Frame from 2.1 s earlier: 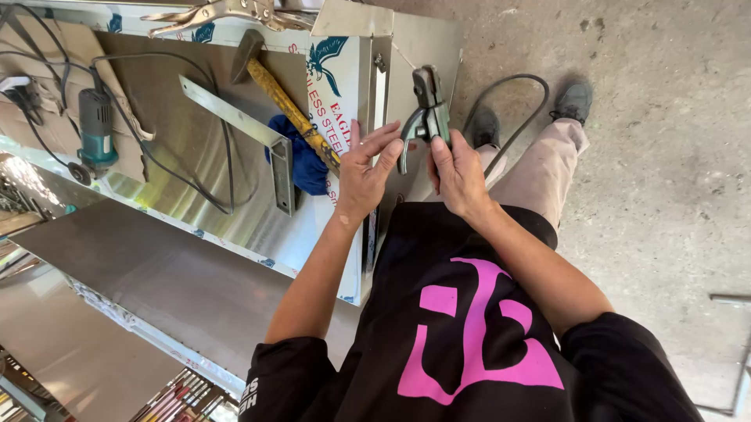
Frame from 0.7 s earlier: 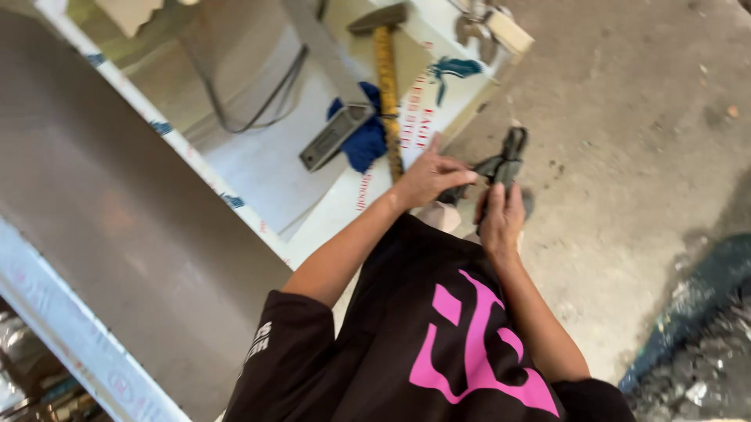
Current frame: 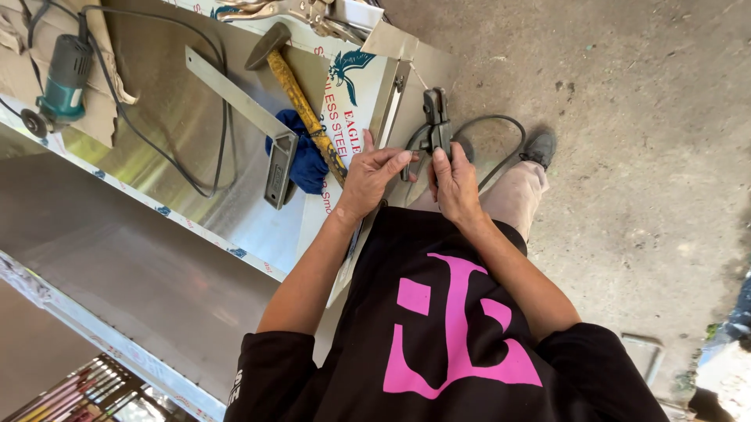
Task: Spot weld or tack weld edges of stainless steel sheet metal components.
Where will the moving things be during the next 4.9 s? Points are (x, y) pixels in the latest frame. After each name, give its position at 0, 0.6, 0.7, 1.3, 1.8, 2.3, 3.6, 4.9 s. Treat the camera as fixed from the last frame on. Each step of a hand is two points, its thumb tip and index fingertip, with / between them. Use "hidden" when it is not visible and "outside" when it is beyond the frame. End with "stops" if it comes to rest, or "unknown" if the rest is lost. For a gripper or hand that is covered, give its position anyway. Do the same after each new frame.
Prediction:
welding electrode holder: (438, 129) (463, 127) (471, 131) (440, 159) (430, 133) (430, 124) stops
left hand: (406, 155)/(416, 158) (395, 140)/(386, 140) (388, 132)/(374, 130) (382, 127)/(369, 128) (392, 160)/(394, 162) (401, 150)/(402, 154) stops
right hand: (438, 150)/(436, 160) (454, 151)/(451, 159) (463, 154)/(460, 164) (433, 181)/(436, 189) (426, 154)/(423, 166) (427, 146)/(425, 157) stops

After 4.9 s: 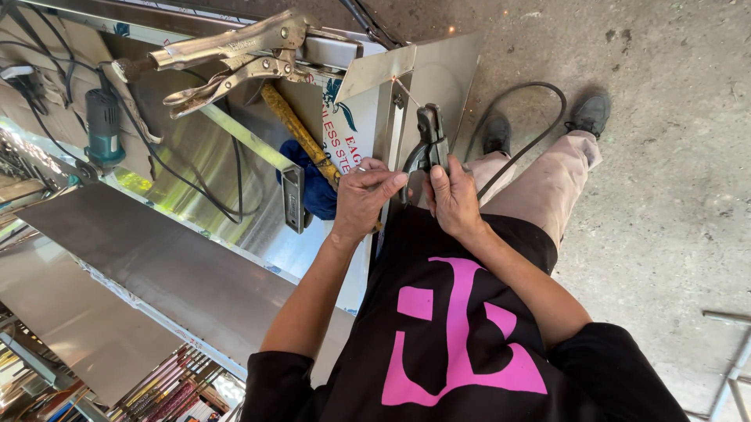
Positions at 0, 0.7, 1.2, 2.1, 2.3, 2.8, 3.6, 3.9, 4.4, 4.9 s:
welding electrode holder: (434, 143) (434, 143) (433, 143) (431, 144) (435, 144) (435, 144) (325, 282) (310, 290) (318, 284) (343, 275)
yellow-handled hammer: (295, 127) (295, 127) (295, 127) (295, 127) (295, 127) (295, 127) (303, 146) (302, 148) (334, 122) (476, 167)
left hand: (406, 179)/(408, 181) (406, 180)/(407, 180) (405, 180)/(407, 182) (404, 187)/(407, 178) (402, 179)/(402, 179) (403, 181)/(405, 175) (326, 313)/(351, 324) (314, 319)/(340, 327) (318, 314)/(341, 321) (341, 302)/(356, 317)
right hand: (435, 167)/(434, 178) (434, 167)/(430, 176) (434, 166)/(430, 176) (437, 167)/(428, 175) (435, 167)/(429, 179) (434, 167)/(432, 176) (308, 187)/(313, 170) (322, 238)/(294, 197) (341, 151)/(349, 136) (464, 143)/(462, 160)

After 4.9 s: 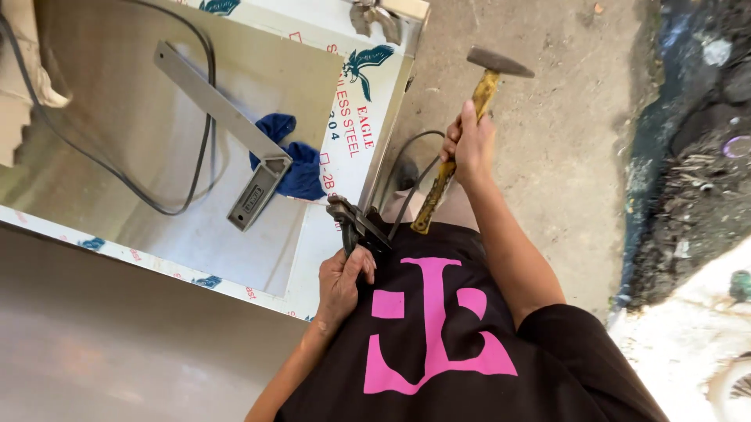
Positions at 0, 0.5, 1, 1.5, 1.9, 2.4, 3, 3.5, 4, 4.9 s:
welding electrode holder: (357, 224) (338, 230) (337, 231) (325, 238) (318, 238) (326, 227) (339, 220) (335, 219) (324, 216) (246, 192)
yellow-handled hammer: (466, 131) (419, 138) (429, 139) (316, 102) (337, 117) stops
blue cloth: (297, 165) (297, 165) (297, 165) (297, 165) (301, 189) (427, 71) (417, 77) (422, 68) (288, 91) (288, 91)
left hand: (358, 250)/(366, 273) (344, 253)/(357, 272) (343, 255)/(354, 275) (330, 262)/(345, 279) (324, 262)/(343, 277) (331, 250)/(348, 267) (343, 244)/(356, 264) (339, 243)/(354, 260) (309, 245)/(328, 266) (292, 242)/(293, 243)
right hand: (466, 104)/(460, 121) (425, 102)/(418, 123) (429, 108)/(426, 129) (319, 114)/(324, 98) (308, 200)/(310, 186) (466, 55)/(466, 47) (417, 63)/(420, 57) (419, 79)/(427, 53) (343, 240)/(320, 217) (267, 215)/(245, 186)

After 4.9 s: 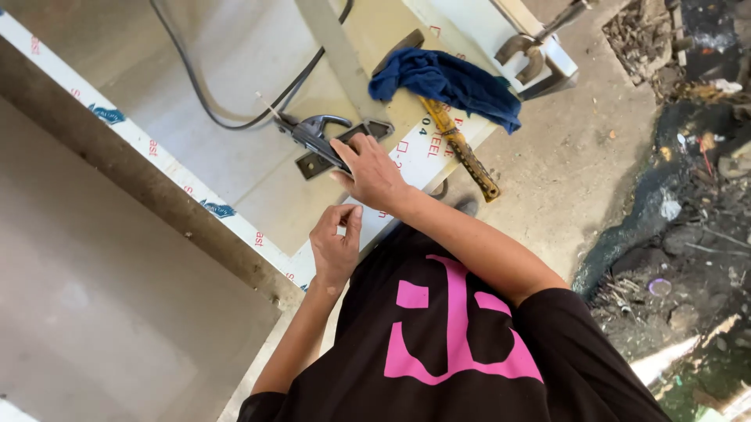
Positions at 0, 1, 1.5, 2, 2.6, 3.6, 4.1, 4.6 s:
metal locking pliers: (537, 42) (576, 6) outside outside outside stops
left hand: (359, 209)/(356, 210) (589, 15)/outside (517, 10)/outside (482, 18)/outside (544, 75)/(537, 74) (538, 74)/(530, 76) (537, 73)/(530, 75) (512, 73)/(506, 74)

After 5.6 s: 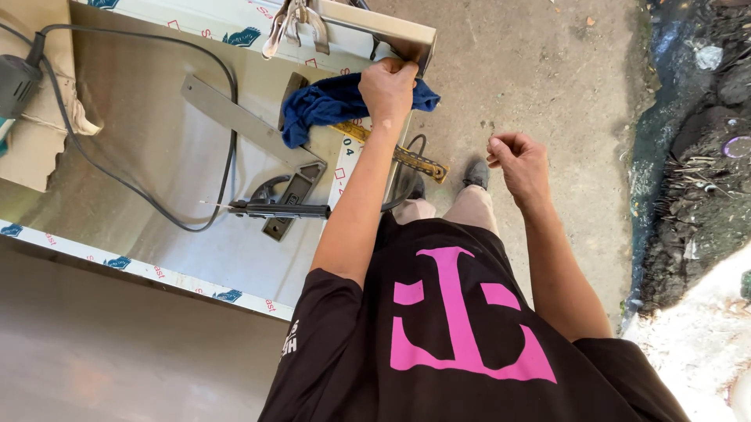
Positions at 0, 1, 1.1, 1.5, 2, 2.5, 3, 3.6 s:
blue cloth: (337, 100) (337, 100) (337, 100) (337, 100) (337, 100) (337, 100) (369, 95) (352, 62)
left hand: (411, 62)/(410, 72) (393, 71)/(385, 75) (383, 72)/(378, 75) (366, 71)/(352, 69) (390, 71)/(388, 73) (387, 66)/(384, 70) (357, 92)/(354, 89) (398, 74)/(382, 58)
right hand: (494, 141)/(491, 140) (475, 139)/(472, 138) (476, 139)/(474, 139) (459, 127)/(458, 127) (439, 124)/(439, 124) (441, 123)/(439, 125) (423, 106)/(426, 98) (448, 98)/(452, 96)

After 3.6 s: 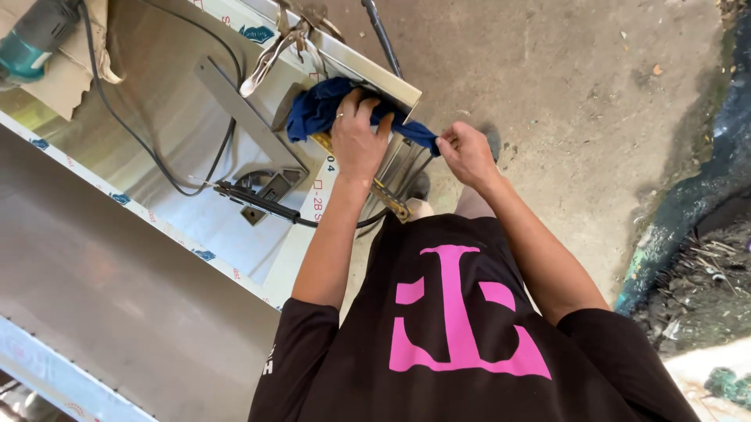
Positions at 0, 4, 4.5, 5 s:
blue cloth: (330, 105) (356, 142) (356, 142) (352, 119)
metal locking pliers: (285, 47) (376, 86) (334, 61) (338, 55)
left hand: (385, 114)/(371, 98) (373, 74)/(355, 75) (315, 71)/(304, 93) (332, 80)/(316, 61)

